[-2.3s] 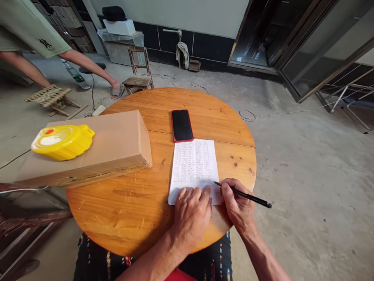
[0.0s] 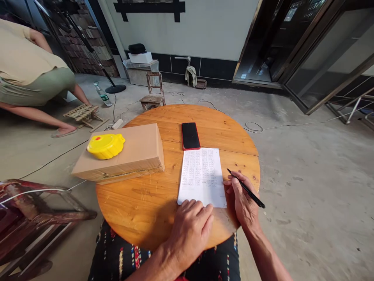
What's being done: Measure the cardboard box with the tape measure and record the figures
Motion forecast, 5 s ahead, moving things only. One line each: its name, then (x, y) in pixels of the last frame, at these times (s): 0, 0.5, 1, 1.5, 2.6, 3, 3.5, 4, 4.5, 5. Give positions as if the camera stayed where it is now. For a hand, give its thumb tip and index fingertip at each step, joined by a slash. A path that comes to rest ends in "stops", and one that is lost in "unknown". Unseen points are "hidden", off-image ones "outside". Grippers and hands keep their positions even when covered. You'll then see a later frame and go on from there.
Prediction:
black pen: (246, 188) (242, 190) (238, 190) (236, 191) (232, 178) (217, 164) (202, 155) stops
left hand: (207, 212)/(212, 208) (175, 207)/(182, 194) (184, 213)/(190, 206) (185, 214)/(190, 205) (190, 208)/(193, 195) (190, 211)/(192, 194) (189, 211)/(192, 196) (188, 210)/(192, 198) (186, 210)/(192, 201) (182, 225)/(182, 210)
right hand: (234, 179)/(232, 175) (230, 180)/(229, 175) (226, 182)/(225, 177) (225, 182)/(225, 177) (225, 171)/(220, 165) (219, 165)/(209, 155) (229, 175)/(219, 170) (235, 204)/(222, 197) (234, 207)/(222, 199) (221, 205)/(215, 198)

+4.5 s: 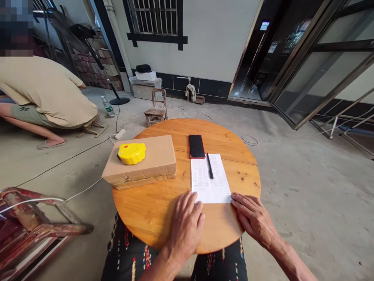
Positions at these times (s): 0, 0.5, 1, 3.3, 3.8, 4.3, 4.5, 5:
yellow tape measure: (132, 153) (132, 153) (132, 153) hidden hidden (222, 179) (193, 170) (195, 164)
cardboard box: (142, 161) (142, 161) (142, 161) (142, 161) (142, 161) (142, 161) (159, 183) (158, 183)
left hand: (199, 213)/(203, 204) (196, 226)/(196, 212) (121, 235)/(127, 225) unknown
right hand: (240, 209)/(230, 202) (231, 205)/(225, 199) (127, 165)/(130, 141) unknown

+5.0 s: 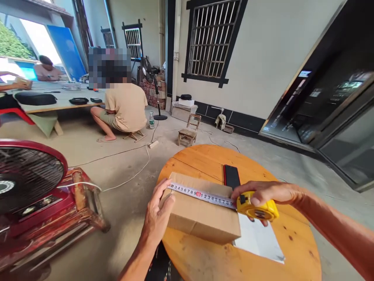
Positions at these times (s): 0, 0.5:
yellow tape measure: (257, 206) (268, 212)
right hand: (254, 207)/(233, 205) (267, 211)/(244, 209)

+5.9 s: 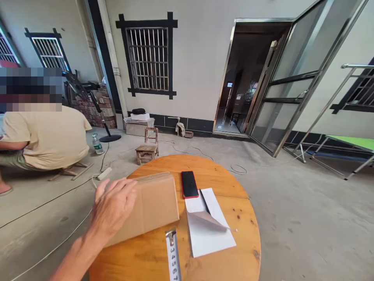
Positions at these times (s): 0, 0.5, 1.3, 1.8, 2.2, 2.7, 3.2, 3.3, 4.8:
yellow tape measure: hidden hidden (149, 219) (149, 231) (153, 255) (148, 267) outside outside (131, 199)
left hand: (135, 191)/(140, 184) (152, 186)/(151, 179) (115, 221)/(118, 211) (115, 222)/(116, 211) (116, 221)/(118, 210) (117, 220)/(120, 210) (97, 270)/(100, 250) (99, 275)/(101, 255) outside

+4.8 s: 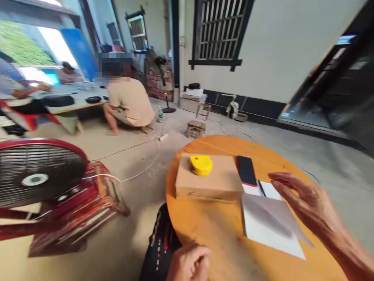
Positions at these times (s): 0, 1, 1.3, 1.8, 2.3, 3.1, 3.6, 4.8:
black pen: (262, 190) (262, 190) (274, 200) (325, 232) outside (352, 274) (312, 245) (283, 237)
left hand: (210, 258)/(217, 256) (285, 260)/(287, 254) (264, 262)/(269, 252) (261, 258)/(267, 252) (260, 258)/(267, 252) (260, 257)/(269, 253) (254, 248)/(264, 248) (250, 239)/(257, 241)
right hand: (275, 187)/(269, 183) (299, 229)/(285, 224) (282, 209)/(283, 213) (337, 242)/(317, 230) outside (361, 264)/(353, 269) (311, 236)/(296, 232) (262, 222)/(257, 228)

